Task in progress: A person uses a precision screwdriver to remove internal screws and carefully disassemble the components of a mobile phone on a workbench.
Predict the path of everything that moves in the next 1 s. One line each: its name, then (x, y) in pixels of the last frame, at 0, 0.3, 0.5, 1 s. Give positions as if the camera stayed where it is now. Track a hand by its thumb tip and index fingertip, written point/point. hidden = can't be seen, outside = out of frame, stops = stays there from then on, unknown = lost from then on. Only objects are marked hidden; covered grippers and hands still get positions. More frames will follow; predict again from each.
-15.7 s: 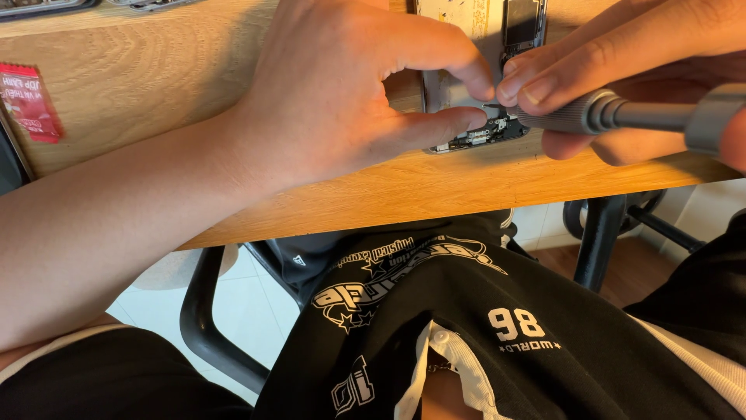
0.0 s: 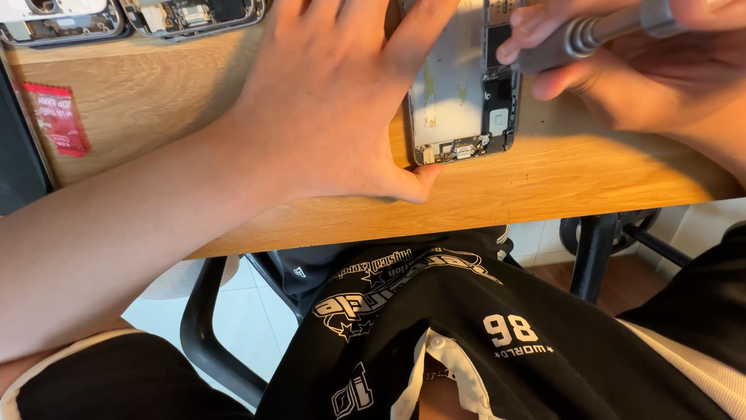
silver precision screwdriver: (589, 34) (567, 75) (586, 82) (583, 109)
left hand: (436, 175)/outside (434, 170)/outside (448, 166)/outside (450, 166)/outside
right hand: (545, 87)/outside (555, 109)/(625, 58) (551, 123)/(633, 74) (626, 143)/(550, 80)

